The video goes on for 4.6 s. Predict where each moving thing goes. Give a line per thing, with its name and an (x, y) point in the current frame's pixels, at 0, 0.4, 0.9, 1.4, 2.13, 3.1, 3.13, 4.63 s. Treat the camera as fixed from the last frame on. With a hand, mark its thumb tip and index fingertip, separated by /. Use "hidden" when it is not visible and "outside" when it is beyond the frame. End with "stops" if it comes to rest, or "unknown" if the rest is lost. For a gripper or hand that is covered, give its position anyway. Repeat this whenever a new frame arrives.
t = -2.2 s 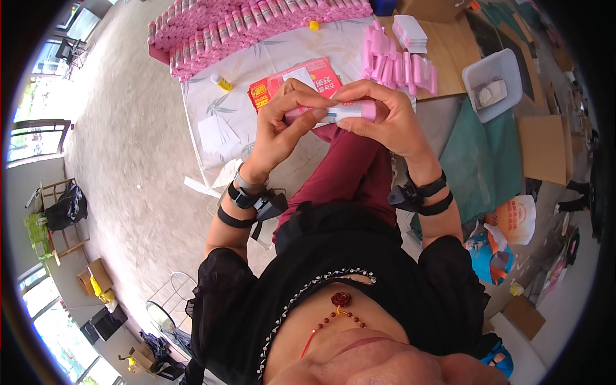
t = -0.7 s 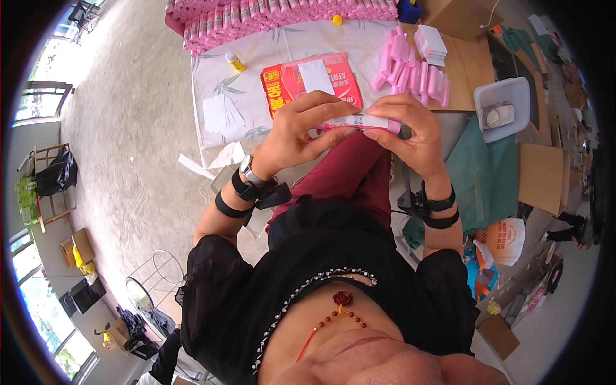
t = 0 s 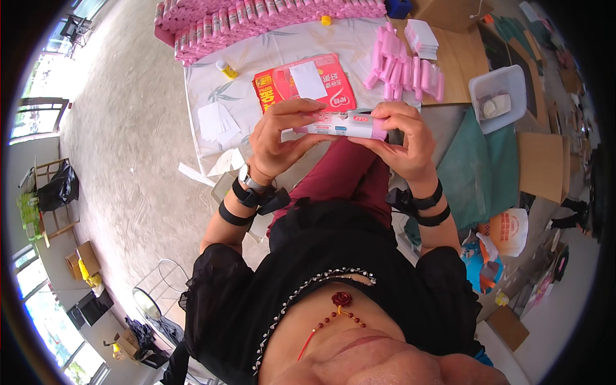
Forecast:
pink roll with printed label: (340, 125) (339, 122) (337, 115) (329, 101) outside outside outside hidden
pink plastic bag roll: (372, 79) (372, 79) (372, 79) (372, 79) (372, 79) (372, 79) (372, 79) (373, 52)
left hand: (329, 138)/(308, 117) (325, 133)/(301, 113) (328, 132)/(319, 104) (322, 112)/(311, 97) (291, 108)/(281, 102) (286, 110)/(281, 102) (285, 111)/(280, 103) (376, 66)/(364, 55)
right hand: (354, 139)/(382, 121) (353, 136)/(379, 110) (355, 131)/(355, 106) (347, 106)/(348, 95) (366, 8)/(364, 10) outside/(355, 2) outside/(355, 1) (398, 127)/(398, 119)

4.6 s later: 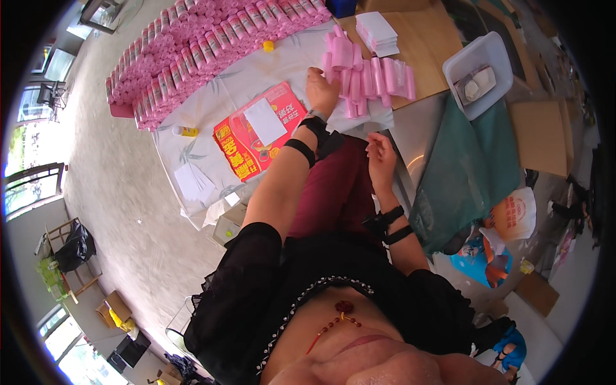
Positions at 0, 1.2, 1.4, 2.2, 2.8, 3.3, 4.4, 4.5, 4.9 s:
pink plastic bag roll: (327, 66) (302, 177) (318, 178) (313, 182) (300, 190) (319, 201) (289, 192) (288, 192) (283, 190)
left hand: (335, 80)/(320, 71) (299, 181)/(307, 165) (310, 185)/(315, 170) (312, 187)/(305, 177) (306, 202)/(304, 190) (324, 217)/(314, 196) (287, 196)/(283, 192) (288, 202)/(285, 198) (285, 201)/(281, 197)
right hand: (371, 144)/(369, 135) (309, 187)/(312, 165) (319, 185)/(324, 166) (313, 195)/(320, 188) (310, 192)/(314, 182) (324, 199)/(319, 188) (295, 194)/(293, 186) (299, 190)/(294, 181) (291, 186)/(289, 180)

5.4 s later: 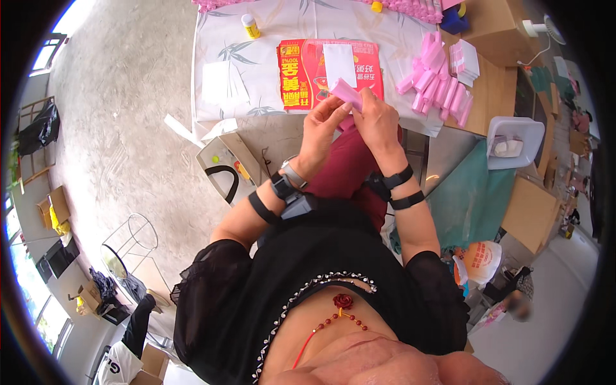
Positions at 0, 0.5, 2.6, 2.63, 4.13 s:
pink plastic bag roll: (349, 97) (341, 86) (339, 58) (339, 61) (339, 70)
left hand: (349, 107)/(352, 97) (347, 88)/(351, 85) (342, 58)/(334, 49) (341, 61)/(336, 52) (328, 82)/(331, 70)
right hand: (353, 104)/(363, 101) (338, 107)/(349, 98) (349, 70)/(351, 56) (350, 67)/(351, 55) (354, 75)/(348, 65)

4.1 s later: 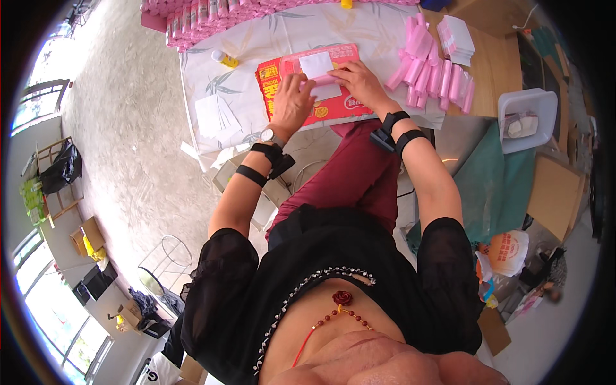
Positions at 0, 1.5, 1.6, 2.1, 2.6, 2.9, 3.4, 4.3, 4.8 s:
pink plastic bag roll: (321, 80) (323, 79) (323, 78) (323, 78) (325, 78) (324, 78) (326, 76) (324, 66) (316, 61)
left hand: (312, 95)/(312, 82) (315, 79)/(311, 74) (315, 79)/(311, 75) (315, 80)/(311, 76) (315, 79)/(311, 76) (317, 80)/(309, 77) (320, 82)/(319, 72) (317, 76)/(327, 66) (316, 66)/(316, 56)
right hand: (338, 80)/(330, 72) (339, 78)/(333, 67) (339, 79)/(333, 67) (339, 79)/(332, 67) (340, 78)/(333, 65) (338, 79)/(332, 67) (327, 73)/(334, 71) (335, 70)/(332, 61) (322, 95)/(324, 80)

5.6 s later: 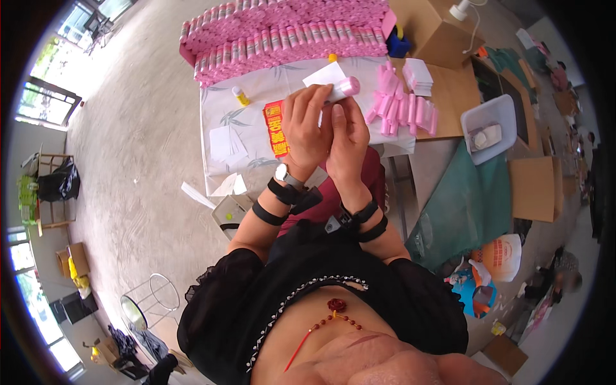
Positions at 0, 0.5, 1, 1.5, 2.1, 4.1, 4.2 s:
pink plastic bag roll: (337, 92) (391, 109) (393, 117) (393, 115) (396, 117) (411, 123) (412, 123)
white paper label: (328, 81) (391, 108) (384, 103) (384, 102) (388, 104) (406, 110) (407, 110)
left hand: (329, 105)/(328, 85) (377, 129)/(395, 106) (381, 137)/(396, 112) (380, 135)/(396, 110) (383, 134)/(399, 111) (390, 129)/(422, 120) (391, 130)/(423, 120)
right hand: (336, 107)/(337, 90) (383, 119)/(385, 102) (383, 125)/(387, 109) (385, 124)/(392, 106) (385, 125)/(394, 107) (404, 130)/(414, 110) (404, 131)/(415, 111)

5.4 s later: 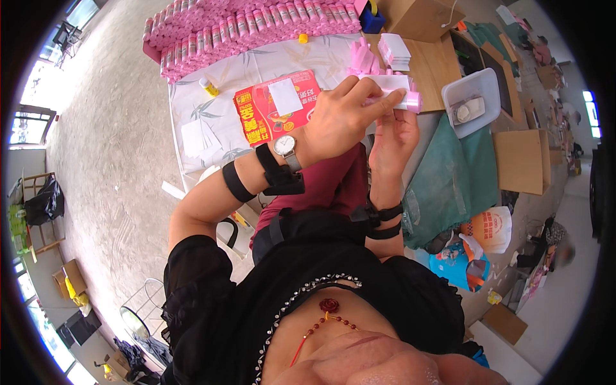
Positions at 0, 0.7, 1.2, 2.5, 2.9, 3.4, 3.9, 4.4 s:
pink plastic bag roll: (394, 100) (393, 101) (392, 100) (385, 95) (375, 99) (361, 106) (365, 116) (359, 126)
white paper label: (389, 88) (391, 93) (392, 93) (387, 93) (377, 97) (366, 101) (371, 112) (366, 121)
left hand: (362, 111)/(402, 93) (367, 108)/(397, 97) (370, 102)/(396, 90) (371, 101)/(394, 86) (359, 105)/(380, 87) (359, 118)/(349, 85) (363, 125)/(357, 107) (355, 136)/(351, 118)
right hand: (381, 105)/(390, 88) (386, 106)/(387, 90) (386, 101)/(389, 87) (380, 96)/(379, 85) (369, 99)/(365, 91) (365, 106)/(360, 93) (374, 117)/(369, 102) (368, 132)/(366, 115)

